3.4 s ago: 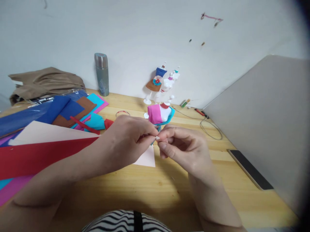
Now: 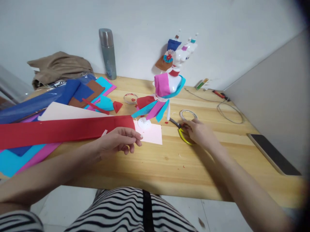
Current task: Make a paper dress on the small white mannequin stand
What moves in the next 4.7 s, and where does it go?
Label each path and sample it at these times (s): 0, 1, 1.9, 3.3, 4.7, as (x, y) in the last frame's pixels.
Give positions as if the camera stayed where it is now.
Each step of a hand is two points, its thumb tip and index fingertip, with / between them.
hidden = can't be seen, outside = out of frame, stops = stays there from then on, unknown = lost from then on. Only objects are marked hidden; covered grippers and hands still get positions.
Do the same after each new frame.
scissors with red and yellow handles: (180, 126) (221, 146) (190, 147) (187, 149) (187, 147)
tiny piece of white tape: (141, 137) (160, 140) (161, 148) (160, 152) (164, 147)
left hand: (139, 141)/(139, 140) (158, 145)/(157, 145) (163, 152)/(157, 151) (163, 156)/(156, 155) (161, 155)/(160, 153)
right hand: (185, 128)/(180, 125) (227, 146)/(209, 150) (190, 143)/(188, 145) (187, 143)/(187, 149) (190, 140)/(183, 145)

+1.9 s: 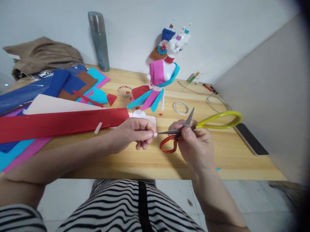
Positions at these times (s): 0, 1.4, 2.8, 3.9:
tiny piece of white tape: (155, 135) (155, 138) (159, 134) (186, 74)
left hand: (158, 138)/(152, 138) (158, 141)/(152, 141) (156, 141)/(154, 140) (154, 91)/(158, 97)
right hand: (183, 127)/(181, 131) (180, 128)/(179, 135) (182, 125)/(176, 132) (237, 72)/(243, 65)

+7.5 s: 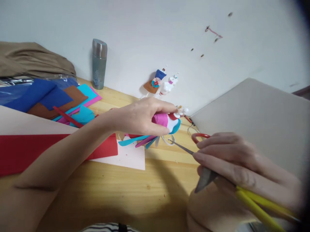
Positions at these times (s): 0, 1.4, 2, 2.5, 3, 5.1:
scissors with red and yellow handles: (215, 168) hidden (229, 158) (208, 156) (206, 158) hidden
small white mannequin in pink and teal paper dress: (160, 125) (164, 136) (165, 130) (166, 132) (165, 132) (166, 144)
tiny piece of white tape: (169, 139) hidden (183, 143) hidden hidden hidden
left hand: (166, 129)/(175, 127) (169, 144)/(188, 141) (168, 135)/(182, 131) (171, 137)/(176, 139) (174, 137)/(175, 137) (173, 153)/(192, 141)

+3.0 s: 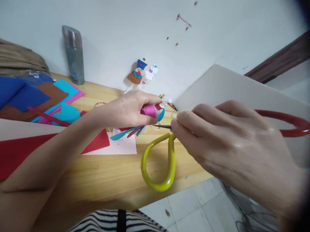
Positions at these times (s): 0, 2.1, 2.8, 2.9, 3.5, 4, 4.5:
scissors with red and yellow handles: (177, 130) hidden (192, 167) (188, 164) (183, 172) (181, 173) (178, 171)
small white mannequin in pink and teal paper dress: (147, 115) (149, 126) (149, 127) stops
left hand: (154, 118)/(155, 119) (153, 132)/(168, 120) (154, 134)/(168, 123) stops

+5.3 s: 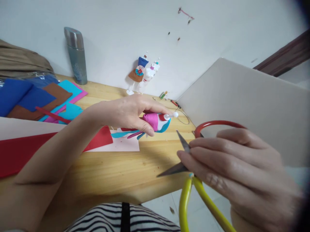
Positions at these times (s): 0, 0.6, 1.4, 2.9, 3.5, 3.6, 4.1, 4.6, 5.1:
scissors with red and yellow handles: (190, 165) (184, 138) (184, 137) (189, 142) (196, 139) (196, 139) (187, 141) (186, 145) (181, 145)
small white mannequin in pink and teal paper dress: (150, 123) (151, 124) (150, 123) (152, 126) (153, 126) (152, 126) (153, 128) stops
left hand: (152, 129)/(168, 119) (156, 130)/(170, 116) (157, 130)/(167, 114) (156, 134)/(171, 122) (156, 135)/(173, 121) (156, 135)/(173, 121) (155, 136)/(176, 125) (155, 137)/(172, 131) (155, 136)/(178, 128)
right hand: (197, 162)/(186, 164) (196, 134)/(196, 152) (201, 131)/(199, 148) (211, 135)/(203, 156) (223, 136)/(214, 164) (225, 136)/(214, 164) (211, 134)/(203, 157) (211, 139)/(204, 161) (200, 139)/(196, 158)

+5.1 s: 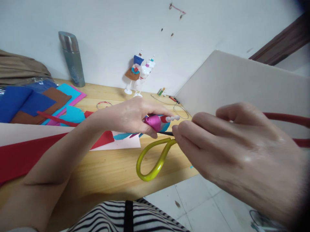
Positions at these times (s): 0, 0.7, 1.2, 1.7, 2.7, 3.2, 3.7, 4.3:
scissors with red and yellow handles: (178, 136) (185, 152) (190, 166) (182, 163) (184, 164) (186, 177) (177, 167) (173, 167)
left hand: (154, 130)/(176, 121) (157, 132)/(175, 115) (155, 132)/(173, 118) (156, 133)/(173, 118) (155, 132)/(171, 120) (155, 124)/(168, 120) (153, 124)/(165, 128) (156, 128)/(172, 126)

